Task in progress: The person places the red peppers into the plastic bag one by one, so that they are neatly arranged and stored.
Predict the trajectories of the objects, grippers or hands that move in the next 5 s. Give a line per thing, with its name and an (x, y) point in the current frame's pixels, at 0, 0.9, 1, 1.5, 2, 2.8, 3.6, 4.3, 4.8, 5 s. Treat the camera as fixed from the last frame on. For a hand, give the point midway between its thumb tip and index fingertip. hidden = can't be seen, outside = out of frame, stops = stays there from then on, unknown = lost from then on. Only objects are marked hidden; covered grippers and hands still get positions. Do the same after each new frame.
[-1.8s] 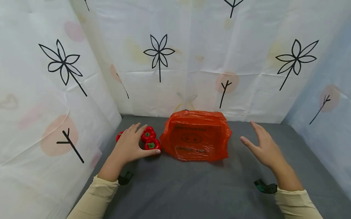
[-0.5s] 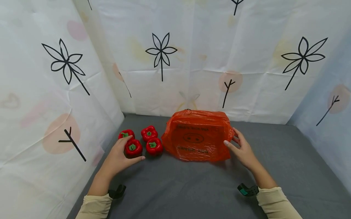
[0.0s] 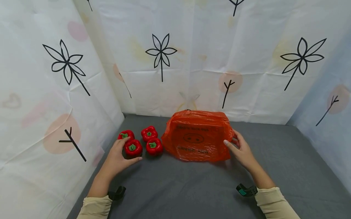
red bell pepper: (133, 148) (134, 149) (134, 149) (136, 144) (159, 139) (192, 137) (194, 132) stops
left hand: (134, 148) (133, 149) (134, 149) (136, 144) (159, 140) (192, 136) (195, 131) (193, 133) (194, 143) (186, 144)
right hand: (228, 135) (228, 132) (229, 131) stops

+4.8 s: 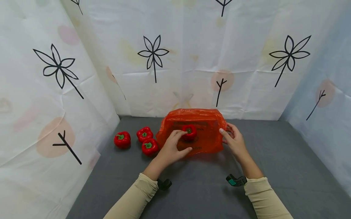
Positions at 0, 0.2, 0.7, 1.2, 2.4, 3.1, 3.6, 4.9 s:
red bell pepper: (150, 147) (150, 147) (150, 147) (149, 146) (151, 147) (156, 147) (165, 145) (204, 134)
left hand: (188, 141) (181, 143) (153, 142) (148, 147) (150, 149) (155, 149) (165, 146) (205, 134)

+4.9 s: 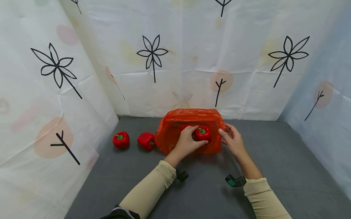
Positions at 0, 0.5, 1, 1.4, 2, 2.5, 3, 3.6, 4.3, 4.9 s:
left hand: (204, 134) (208, 134) (210, 134) (210, 135) (210, 137) (207, 138) (207, 137) (206, 138) (170, 146) (151, 142)

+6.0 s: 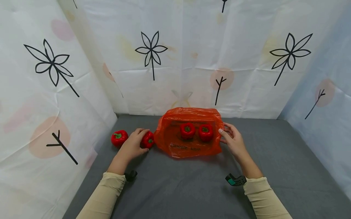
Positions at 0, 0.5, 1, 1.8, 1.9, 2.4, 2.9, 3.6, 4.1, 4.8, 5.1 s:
red bell pepper: (147, 139) (146, 137) (144, 129) (173, 135) (175, 136) (186, 141) (197, 142) (204, 143) stops
left hand: (148, 140) (145, 138) (144, 130) (172, 136) (175, 138) (186, 143) (197, 144) (204, 145) (205, 144) (201, 143) (193, 143)

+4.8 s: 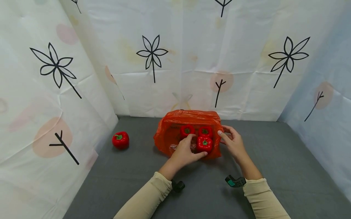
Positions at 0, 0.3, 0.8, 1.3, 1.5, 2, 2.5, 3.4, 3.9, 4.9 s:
red bell pepper: (121, 141) (121, 141) (121, 141) (121, 141) (121, 141) (121, 141) (121, 141) (121, 138) (127, 134) (152, 131)
left hand: (201, 145) (193, 145) (165, 134) (144, 127) (136, 127) (124, 128) (122, 134) (123, 136) (129, 132) (157, 131)

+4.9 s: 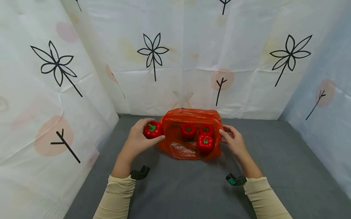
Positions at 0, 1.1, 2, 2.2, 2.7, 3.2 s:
red bell pepper: (154, 130) (183, 139) (185, 142) stops
left hand: (158, 129) (188, 141) (189, 143) stops

